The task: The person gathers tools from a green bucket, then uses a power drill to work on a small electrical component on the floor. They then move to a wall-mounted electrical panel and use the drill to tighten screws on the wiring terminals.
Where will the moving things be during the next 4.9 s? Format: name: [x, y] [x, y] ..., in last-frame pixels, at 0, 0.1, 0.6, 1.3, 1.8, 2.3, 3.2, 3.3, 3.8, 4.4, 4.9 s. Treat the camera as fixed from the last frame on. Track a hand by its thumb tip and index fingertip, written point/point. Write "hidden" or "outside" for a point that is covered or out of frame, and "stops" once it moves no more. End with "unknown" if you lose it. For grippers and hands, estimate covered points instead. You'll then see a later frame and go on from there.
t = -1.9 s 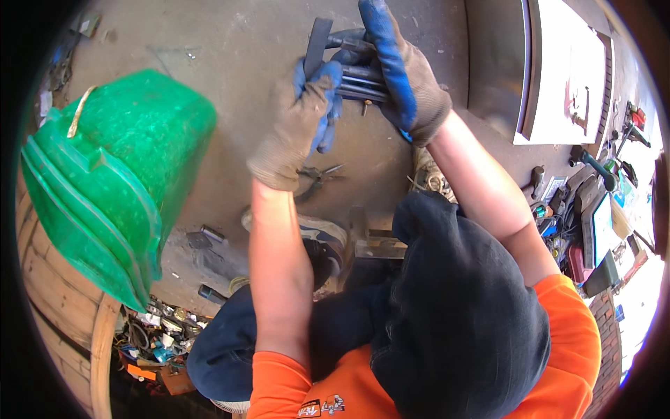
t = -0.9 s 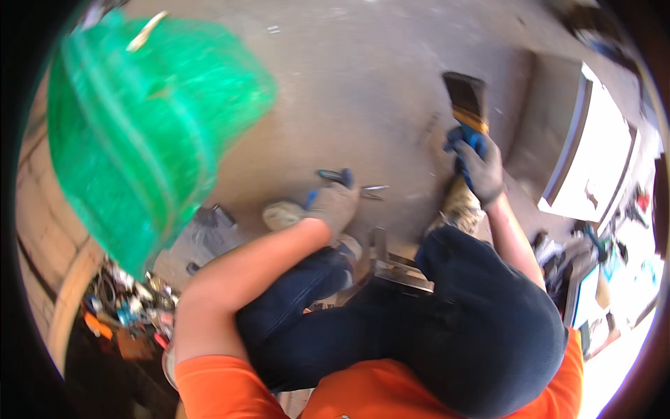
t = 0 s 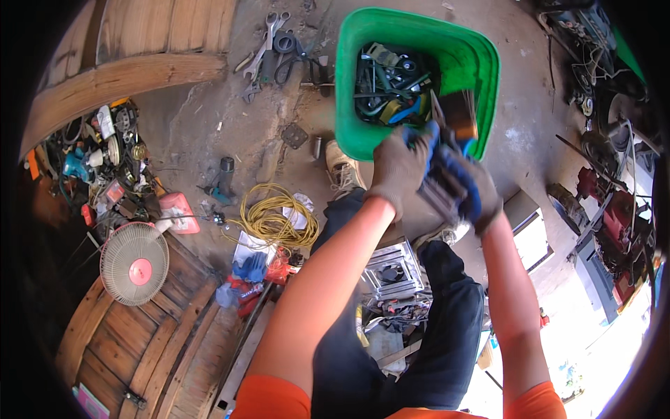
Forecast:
set of long sockets on a black holder: [442, 186] [436, 152] hidden hidden hidden hidden hidden hidden [284, 78] stops
blue-handled paintbrush: [461, 117] [438, 85] [416, 69] [383, 67] [383, 67] hidden hidden hidden hidden hidden hidden
short steel socket: [317, 148] [317, 148] [319, 149] [311, 139] [302, 127] hidden hidden hidden hidden hidden hidden
bunch of wrenches and shears: [272, 57] [272, 57] [272, 57] [272, 57] [272, 57] [272, 57] [280, 49] [279, 50] [284, 53] [247, 130] [255, 120]
roll of black tape: [284, 43] [284, 43] [284, 43] [284, 43] [284, 43] [284, 43] [295, 39] [302, 41] [314, 43] stops
black-handled putty knife: [323, 73] [323, 73] [323, 73] [323, 73] [323, 73] [323, 73] [323, 73] [323, 73] [323, 73] [319, 72] [321, 58]
left hand: [433, 126]/[422, 143] [393, 95]/[387, 106] [326, 157]/[313, 149] [336, 134]/[331, 125] [320, 127]/[315, 118] [287, 69]/[269, 57] [288, 58]/[267, 46] [289, 57]/[268, 47] [288, 59]/[273, 51] [253, 131]/[247, 120] [260, 117]/[255, 107]
right hand: [449, 163]/[441, 151] [437, 112]/[427, 109] [410, 86]/[411, 95] [407, 136]/[412, 130] [397, 98]/[400, 92] [381, 98]/[377, 91] [377, 86]/[385, 74] [354, 91]/[357, 75] [325, 94]/[335, 89] [325, 93]/[336, 87] [315, 81]/[331, 75]

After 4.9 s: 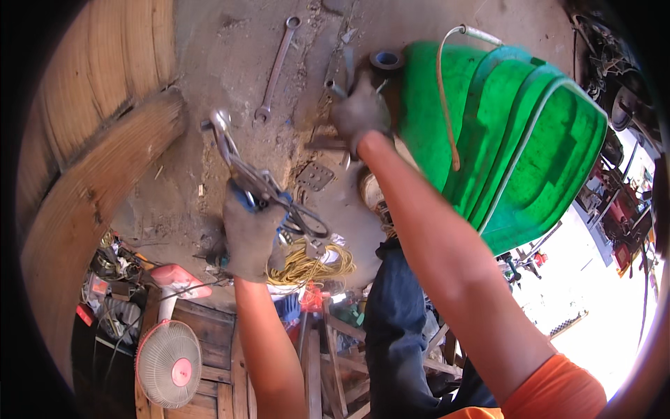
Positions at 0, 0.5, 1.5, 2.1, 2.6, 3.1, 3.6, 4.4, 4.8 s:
set of long sockets on a black holder: [327, 142] [327, 142] [565, 192] [590, 224] [551, 283] [525, 372] [511, 382] [497, 235] [459, 177]
bunch of wrenches and shears: [260, 183] [282, 226] [549, 198] [488, 116] [465, 132] stops
Y-shaped socket wrench: [354, 107] [365, 99] [554, 166] hidden hidden hidden hidden hidden hidden
steel combination wrench: [277, 68] [277, 68] [277, 68] [277, 68] [267, 53] [546, 193] hidden hidden hidden
blue cordless impact wrench: hidden hidden hidden hidden hidden hidden [522, 277] [522, 277] [504, 264]
left hand: [283, 198]/[266, 179] [301, 244]/[285, 226] [571, 247]/[564, 209] [517, 144]/[498, 109] [275, 79]/[249, 75] [555, 217]/[540, 193] [480, 374]/[480, 359] [499, 221]/[491, 217] [467, 172]/[458, 167]
right hand: [340, 102]/[358, 87] [364, 72]/[382, 74] [531, 143]/[525, 143] [571, 176]/[562, 161] [565, 242]/[556, 228] [537, 317]/[530, 302] [497, 364]/[503, 350] [489, 327]/[488, 321] [514, 281]/[506, 281]

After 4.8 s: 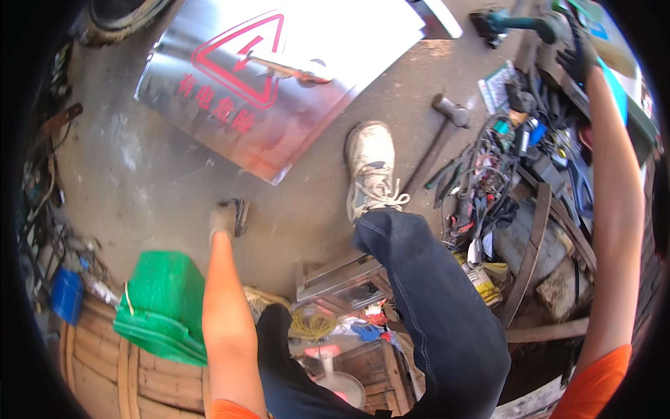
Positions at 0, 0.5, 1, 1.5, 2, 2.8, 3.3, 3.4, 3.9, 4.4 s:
set of long sockets on a black holder: [240, 216] [206, 344] [207, 354] [209, 370] [228, 401] [219, 392] [213, 397] [211, 398] [216, 399] [207, 384]
blue cordless impact wrench: [518, 25] [531, 102] [295, 396] [356, 411] [182, 395] [167, 322] stops
steel screwdriver bit adapter: hidden hidden [256, 345] [191, 348] hidden hidden [182, 385] [193, 384] [212, 396] hidden
left hand: [236, 199]/[236, 207] [191, 328]/[195, 324] [237, 397]/[251, 367] [179, 349]/[203, 335] [215, 398]/[220, 390] [208, 384]/[206, 377] [205, 393]/[198, 383] [202, 394]/[196, 384] [206, 392]/[200, 384] [188, 374]/[184, 367]
right hand: [569, 24]/[564, 38] [594, 116]/[584, 88] [321, 409]/[318, 365] outside/[387, 392] [206, 417]/[189, 389] [205, 391]/[204, 379] [166, 382]/[172, 377] [179, 382]/[184, 377] [207, 396]/[211, 392] [200, 381]/[203, 375]

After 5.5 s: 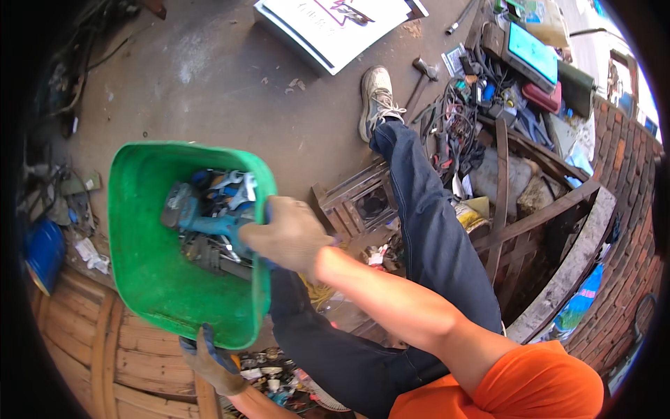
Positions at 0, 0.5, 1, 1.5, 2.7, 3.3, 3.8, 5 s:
green plastic bucket: [191, 243] outside outside outside stops
bunch of wrenches and shears: [225, 225] [532, 15] outside hidden hidden hidden hidden hidden
blue cordless impact wrench: [209, 222] hidden outside outside hidden hidden hidden hidden
coil of yellow wire: [326, 273] [326, 273] [326, 273] [326, 273] [326, 273] [326, 273] [326, 273] [312, 273]
left hand: [205, 335]/[190, 325] [554, 3]/outside outside [409, 130]/[378, 139] [381, 334]/[385, 327] [410, 289]/[415, 270] [331, 279]/[343, 273] [331, 281]/[340, 280]
right hand: [252, 229]/[270, 228] [598, 62]/[590, 65] outside [487, 45]/[480, 54] [146, 393]/[142, 371] [152, 392]/[144, 380] [263, 313]/[255, 306] [283, 300]/[283, 303]

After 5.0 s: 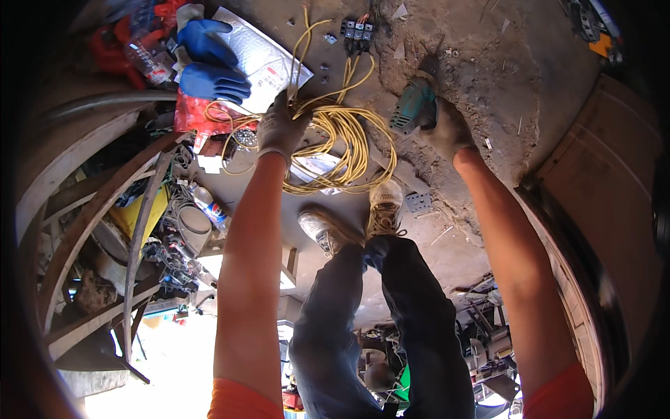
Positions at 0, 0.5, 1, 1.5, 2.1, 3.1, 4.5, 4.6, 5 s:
green cordless drill: [416, 100] [434, 128] [449, 130] [441, 58] [441, 53] [460, 55] stops
coil of yellow wire: [337, 149] [319, 152] [308, 154] [319, 143] stops
small terminal screw: [330, 39] [330, 39] [330, 39] [330, 39] hidden [293, 52] [376, 64] [376, 64] hidden
left hand: [307, 113]/[287, 92] [251, 185]/[251, 163] [245, 208]/[248, 212] [279, 139]/[261, 110] [331, 66]/[324, 38] [283, 51]/[298, 39] [357, 44]/[381, 42] [358, 44]/[382, 42] [333, 50]/[330, 34]
right hand: [422, 126]/[431, 104] [430, 160]/[437, 140] [453, 161]/[467, 136] [456, 90]/[457, 55] [444, 70]/[450, 48] [381, 29]/[365, 12] [394, 50]/[387, 31] [393, 52]/[385, 31] [388, 41]/[383, 24]

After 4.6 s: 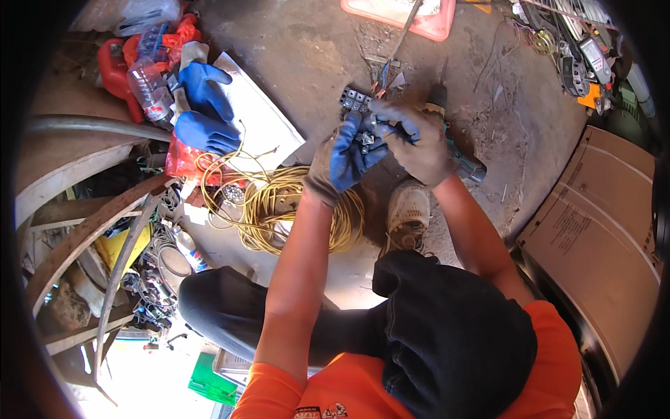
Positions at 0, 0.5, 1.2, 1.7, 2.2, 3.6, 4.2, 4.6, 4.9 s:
green cordless drill: [452, 141] [452, 141] [452, 141] [452, 141] [452, 141] [469, 161] [461, 128] [444, 108] [437, 109]
small terminal screw: [366, 139] hidden hidden hidden [380, 119] [354, 115] [349, 100] hidden hidden
left hand: [350, 116]/[374, 115] [325, 117]/[324, 98] [312, 114]/[308, 103] [302, 108]/[300, 91] [343, 122]/[355, 117] [349, 125]/[345, 111] [345, 109]/[344, 97] [350, 104]/[350, 92] [347, 103]/[350, 89]
right hand: [385, 128]/[379, 106] [380, 115]/[377, 96] [372, 115]/[369, 105] [368, 119]/[368, 112] [377, 126]/[378, 115] [463, 199]/[470, 156] [458, 168]/[466, 114] [445, 143]/[437, 96] [438, 143]/[432, 100]

